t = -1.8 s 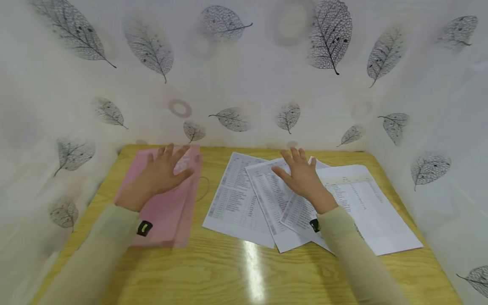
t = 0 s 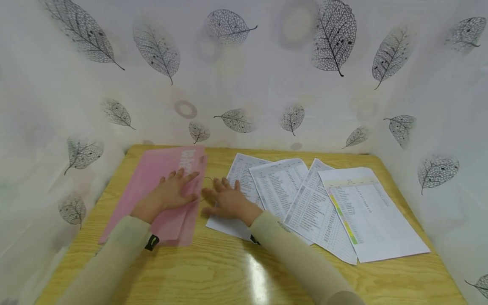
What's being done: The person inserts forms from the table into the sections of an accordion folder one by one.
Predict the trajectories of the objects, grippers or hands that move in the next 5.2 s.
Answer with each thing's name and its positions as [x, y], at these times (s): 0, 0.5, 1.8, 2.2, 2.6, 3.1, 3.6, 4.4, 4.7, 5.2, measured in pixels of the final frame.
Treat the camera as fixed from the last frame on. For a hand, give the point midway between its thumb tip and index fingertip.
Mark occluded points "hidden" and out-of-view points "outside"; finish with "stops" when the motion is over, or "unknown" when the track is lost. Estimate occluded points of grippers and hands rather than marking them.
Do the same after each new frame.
left hand: [197, 183] [198, 185] [191, 179] [181, 170] [170, 162] [166, 162] [164, 164] [154, 157] stops

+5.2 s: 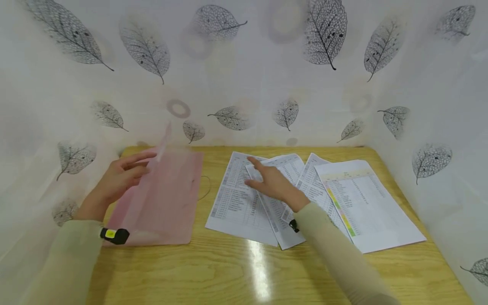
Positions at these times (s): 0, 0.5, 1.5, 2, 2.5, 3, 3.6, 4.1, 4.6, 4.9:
paper form with yellow and green stripes: [365, 202] [365, 202] [365, 202] [365, 202] [356, 203] [351, 203] [347, 205] stops
black-and-white printed paper form: [319, 197] [319, 197] [319, 197] [319, 197] [313, 201] [307, 200] [304, 200] [304, 200] stops
right hand: [246, 169] [307, 165] [376, 180] [393, 190] [394, 195] [385, 193] [375, 197] unknown

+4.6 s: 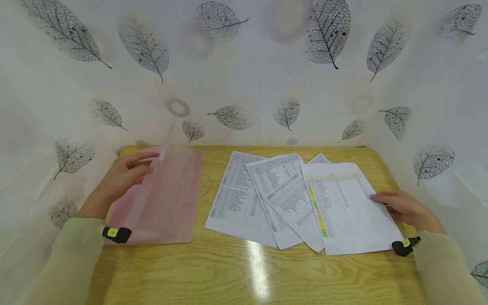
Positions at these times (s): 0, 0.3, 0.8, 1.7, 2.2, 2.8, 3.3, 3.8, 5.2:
paper form with yellow and green stripes: [347, 207] [346, 205] [338, 185] [285, 174] [266, 174] [241, 171] [221, 172] [211, 177] [203, 177]
black-and-white printed paper form: [303, 200] [302, 199] [317, 195] stops
right hand: [372, 198] [370, 197] [364, 184] [312, 170] [294, 168] [270, 164] [252, 163] [238, 164] [229, 164]

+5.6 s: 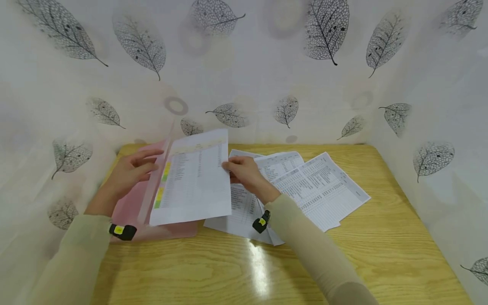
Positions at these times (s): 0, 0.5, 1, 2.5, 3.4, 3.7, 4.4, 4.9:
paper form with yellow and green stripes: [194, 178] [187, 178] [183, 179] [175, 179] [169, 180] stops
right hand: [221, 164] [213, 166] [209, 167] [191, 171] [181, 174] [181, 174] [182, 173] [198, 170]

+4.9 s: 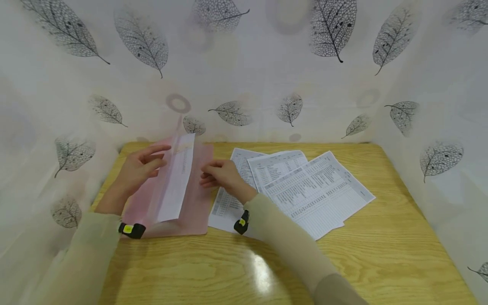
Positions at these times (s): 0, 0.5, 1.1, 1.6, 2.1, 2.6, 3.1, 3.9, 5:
right hand: [201, 169] [237, 163] [291, 162] [327, 170] [356, 180] [375, 188] [378, 195] [373, 195] [366, 197]

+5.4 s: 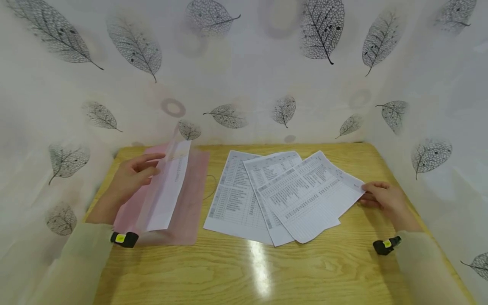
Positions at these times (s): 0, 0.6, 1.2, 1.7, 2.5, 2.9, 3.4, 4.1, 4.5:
black-and-white printed paper form: [310, 193] [309, 192] [308, 189] [307, 186] [270, 179] [252, 179] [233, 177] [221, 181] [215, 184]
right hand: [362, 186] [366, 181] [340, 181] [337, 183] [299, 170] [281, 168] [264, 165] [249, 164] [242, 165]

